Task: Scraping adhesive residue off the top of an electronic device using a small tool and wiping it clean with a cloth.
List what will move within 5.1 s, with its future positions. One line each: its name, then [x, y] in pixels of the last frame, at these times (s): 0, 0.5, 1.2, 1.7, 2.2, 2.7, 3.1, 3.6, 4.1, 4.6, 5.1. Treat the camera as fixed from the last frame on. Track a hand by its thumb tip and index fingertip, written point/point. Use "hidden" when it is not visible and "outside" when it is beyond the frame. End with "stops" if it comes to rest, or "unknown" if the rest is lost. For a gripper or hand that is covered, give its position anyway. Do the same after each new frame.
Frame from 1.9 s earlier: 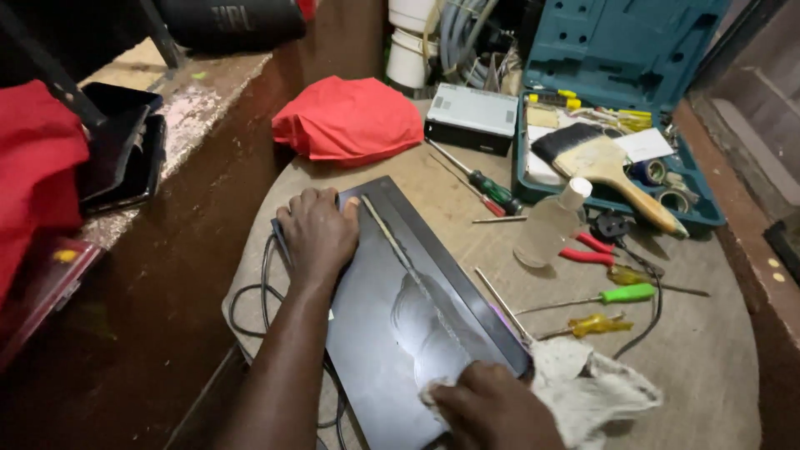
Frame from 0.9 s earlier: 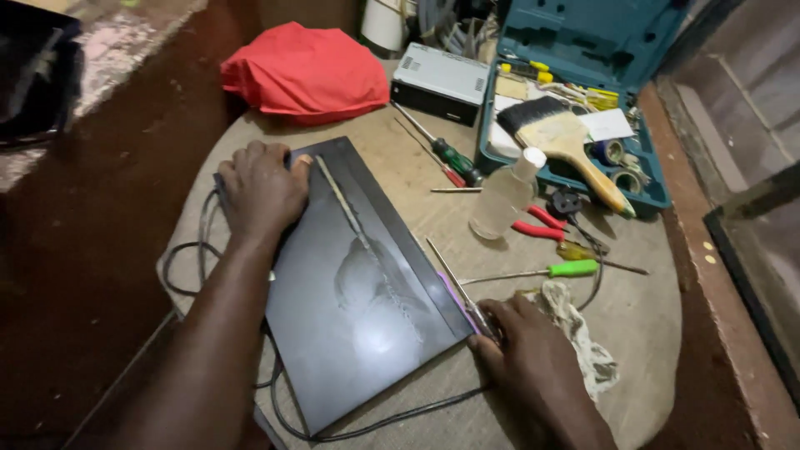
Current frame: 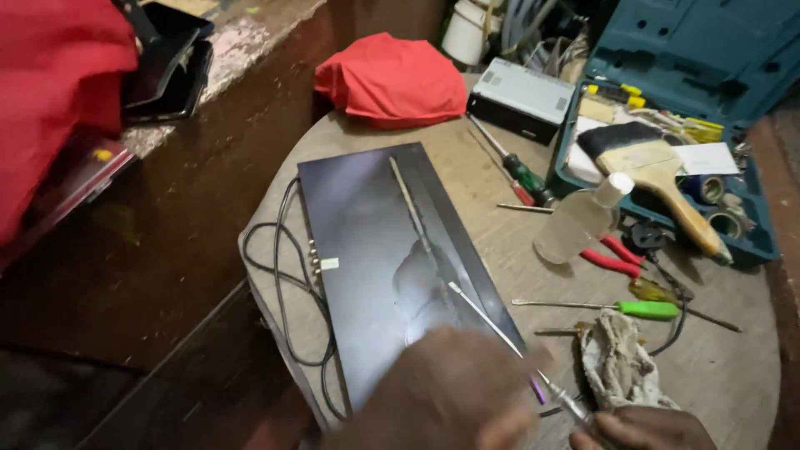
clear-handled flat screwdriver: [530, 365] [515, 411] [508, 395] [502, 380] stops
left hand: [523, 388]/[537, 344] outside/[533, 409] [523, 421]/[514, 381] [503, 392]/[503, 368] [503, 394]/[504, 371] [502, 394]/[503, 373] [497, 390]/[500, 366] [495, 392]/[499, 368] [495, 392]/[500, 370] [496, 395]/[499, 373] [488, 389]/[495, 367]

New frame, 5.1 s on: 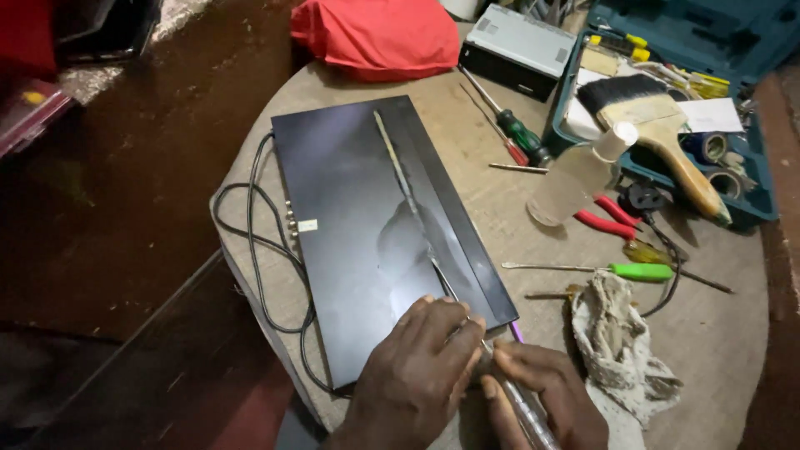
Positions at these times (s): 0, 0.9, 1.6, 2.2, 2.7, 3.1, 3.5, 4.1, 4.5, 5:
clear-handled flat screwdriver: [482, 341] [478, 337] [472, 326] [473, 322] [474, 326] [473, 329] [476, 323] stops
left hand: [472, 347]/[479, 325] [469, 343]/[477, 318] [458, 337]/[471, 306] [465, 330]/[475, 305] [466, 332]/[476, 306] [465, 330]/[475, 308] [458, 331]/[472, 301] [460, 327]/[473, 300] [464, 329]/[475, 302] [467, 329]/[477, 302]
right hand: [491, 382]/[495, 358] [485, 374]/[493, 349] [478, 364]/[484, 339] [480, 359]/[487, 337] [481, 363]/[489, 342] [480, 366]/[491, 340] [480, 357]/[486, 333] stops

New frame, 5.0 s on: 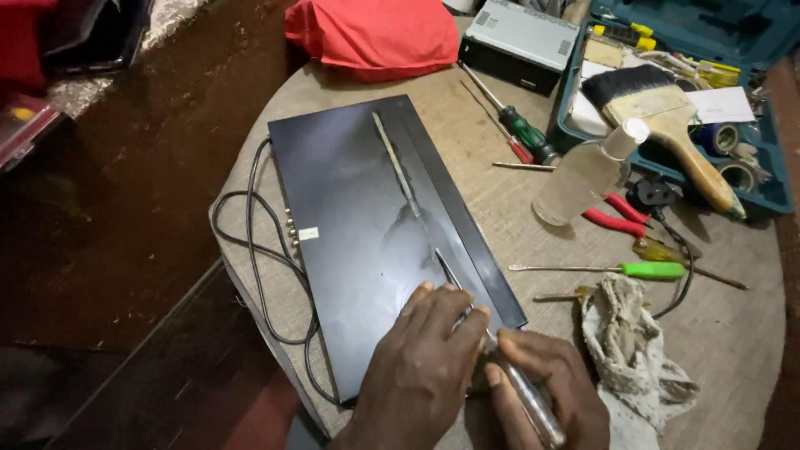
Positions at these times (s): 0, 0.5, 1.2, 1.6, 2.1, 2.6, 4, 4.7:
clear-handled flat screwdriver: [488, 334] [486, 335] [486, 336] [484, 332] [499, 364] [500, 365] [499, 355] [497, 365]
left hand: [477, 341]/[486, 312] [474, 341]/[486, 316] [475, 343]/[486, 316] [472, 334]/[483, 307] [497, 379]/[498, 348] [495, 376]/[497, 344] [491, 362]/[499, 338] [493, 374]/[496, 342]
right hand: [495, 371]/[500, 349] [493, 374]/[499, 350] [492, 373]/[501, 350] [487, 365]/[497, 343] [508, 404]/[515, 381] [511, 400]/[515, 377] [507, 393]/[514, 371] [505, 400]/[515, 373]

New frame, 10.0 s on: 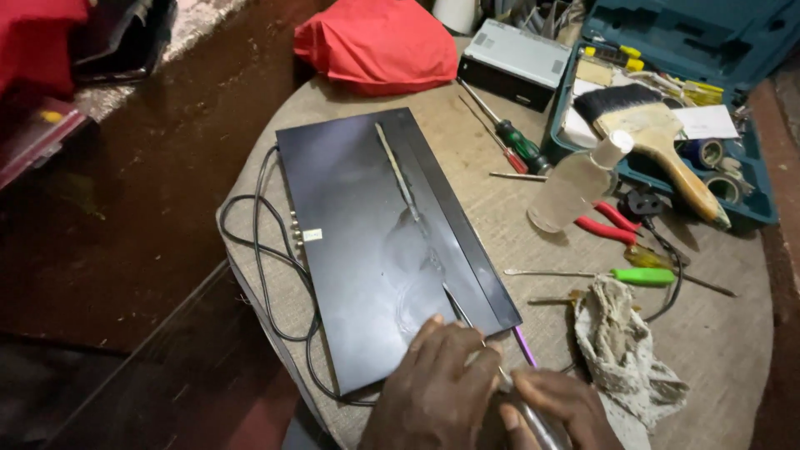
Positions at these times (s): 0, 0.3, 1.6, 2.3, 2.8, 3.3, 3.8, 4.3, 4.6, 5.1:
clear-handled flat screwdriver: [498, 368] [497, 366] [490, 355] [491, 353] [489, 346] [493, 348] [487, 343] [488, 343] [490, 343] [483, 339]
left hand: [487, 377]/[495, 347] [494, 373]/[497, 347] [481, 359]/[489, 330] [480, 357]/[487, 329] [479, 350]/[487, 328] [484, 354]/[489, 333] [482, 352]/[489, 329] [484, 354]/[490, 327] [480, 351]/[488, 324] [476, 353]/[485, 321]
right hand: [510, 406]/[520, 380] [508, 406]/[518, 379] [500, 388]/[505, 366] [497, 385]/[504, 363] [498, 384]/[504, 359] [501, 381]/[507, 360] [498, 384]/[506, 359] [500, 381]/[507, 356] [498, 381]/[504, 357] [494, 377]/[503, 354]

